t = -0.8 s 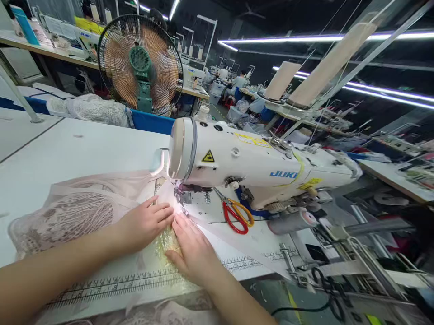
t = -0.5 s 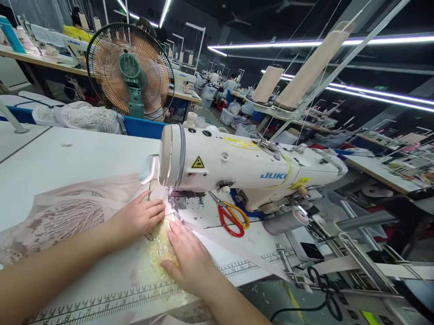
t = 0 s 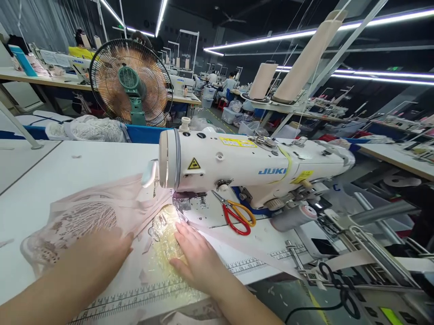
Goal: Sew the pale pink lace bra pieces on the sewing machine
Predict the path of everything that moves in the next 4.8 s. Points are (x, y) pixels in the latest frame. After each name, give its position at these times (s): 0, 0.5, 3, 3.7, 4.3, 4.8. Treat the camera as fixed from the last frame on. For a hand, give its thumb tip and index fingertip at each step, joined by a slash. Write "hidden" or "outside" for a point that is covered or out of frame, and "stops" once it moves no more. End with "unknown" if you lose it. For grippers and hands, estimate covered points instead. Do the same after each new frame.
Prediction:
pale pink lace bra piece: (96, 201) (104, 186) (102, 181) stops
pale pink lace bra piece: (186, 320) (186, 320) (67, 263) (68, 239) (73, 234) (72, 230)
right hand: (170, 261)/(173, 234) (182, 276)/(174, 257) (170, 238)/(161, 233) (177, 261)/(169, 256) (170, 277)/(169, 253) (165, 276)/(167, 249)

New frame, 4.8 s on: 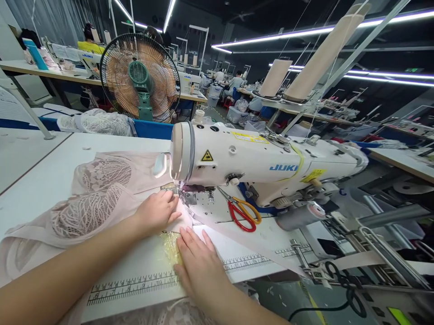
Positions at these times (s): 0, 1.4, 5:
pale pink lace bra piece: (85, 217) (96, 208) (92, 199)
left hand: (178, 212)/(177, 200) (168, 219)/(176, 214) (147, 222)/(154, 222)
right hand: (172, 265)/(174, 240) (177, 256)/(171, 243) (177, 216)/(172, 213)

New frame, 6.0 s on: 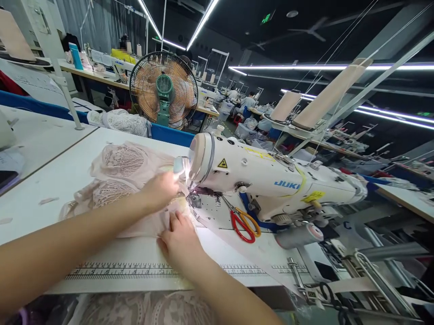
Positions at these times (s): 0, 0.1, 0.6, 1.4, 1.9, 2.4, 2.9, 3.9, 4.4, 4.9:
pale pink lace bra piece: (119, 181) (119, 181) (122, 182) (127, 181) (129, 180) (130, 179) (131, 180) (133, 170) (129, 173) (135, 160)
left hand: (173, 192)/(172, 197) (178, 203)/(181, 204) (181, 210)/(183, 214) (180, 209)/(184, 207) (180, 209)/(184, 209) (180, 207)/(185, 206) (184, 222)/(192, 222) (176, 199)/(183, 201) (127, 211)/(125, 204) (102, 256)/(116, 235)
right hand: (160, 239)/(163, 239) (160, 241)/(163, 238) (167, 243)/(169, 235) (185, 251)/(184, 231) (187, 251)/(184, 232) (186, 251)/(184, 232) (176, 251)/(182, 226) (178, 249)/(182, 227) (193, 256)/(186, 244) outside/(196, 300)

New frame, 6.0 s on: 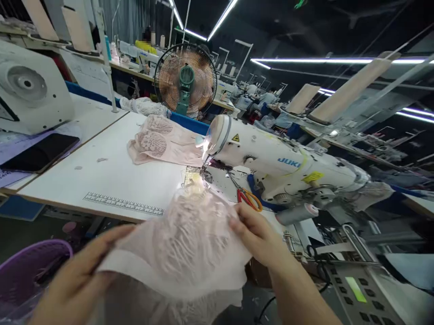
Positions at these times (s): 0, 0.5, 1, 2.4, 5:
pale pink lace bra piece: (186, 244) (144, 170) (141, 161) (150, 154) (154, 160)
right hand: (228, 221)/(229, 229) (196, 191)/(190, 187) (195, 187)/(190, 188) (201, 201)/(195, 190) (188, 192)/(195, 194)

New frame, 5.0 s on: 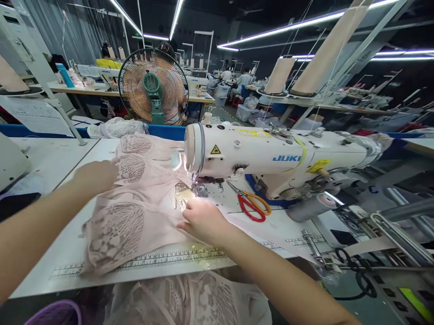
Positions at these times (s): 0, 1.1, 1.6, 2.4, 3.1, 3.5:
pale pink lace bra piece: (129, 203) (125, 197) (130, 203) (129, 199) (132, 192) (131, 188)
left hand: (127, 172)/(119, 182) (182, 209)/(192, 207) (193, 208)/(193, 200) (191, 204)/(191, 199) (189, 211)/(195, 213) (186, 200)/(192, 203)
right hand: (181, 225)/(191, 225) (168, 250)/(166, 234) (199, 240)/(192, 224) (200, 236)/(194, 221) stops

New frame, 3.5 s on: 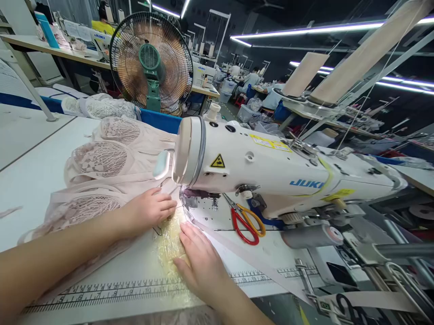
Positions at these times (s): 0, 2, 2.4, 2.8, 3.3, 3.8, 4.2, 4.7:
pale pink lace bra piece: (95, 190) (128, 134) stops
pale pink lace bra piece: (170, 318) (61, 259) (84, 218) (63, 215) (69, 207) (74, 199) (74, 198) (81, 197)
left hand: (168, 211)/(176, 213) (29, 199)/(55, 201) (82, 194)/(91, 192) (167, 245)/(172, 219) (177, 225)/(174, 202) (179, 221)/(174, 199) (177, 221)/(174, 199) (170, 221)/(168, 224)
right hand: (178, 258)/(177, 235) (167, 251)/(163, 240) (168, 218)/(164, 218) (181, 258)/(170, 248) (186, 268)/(177, 252) (183, 267)/(176, 248) (181, 264)/(175, 246) (175, 254)/(171, 233)

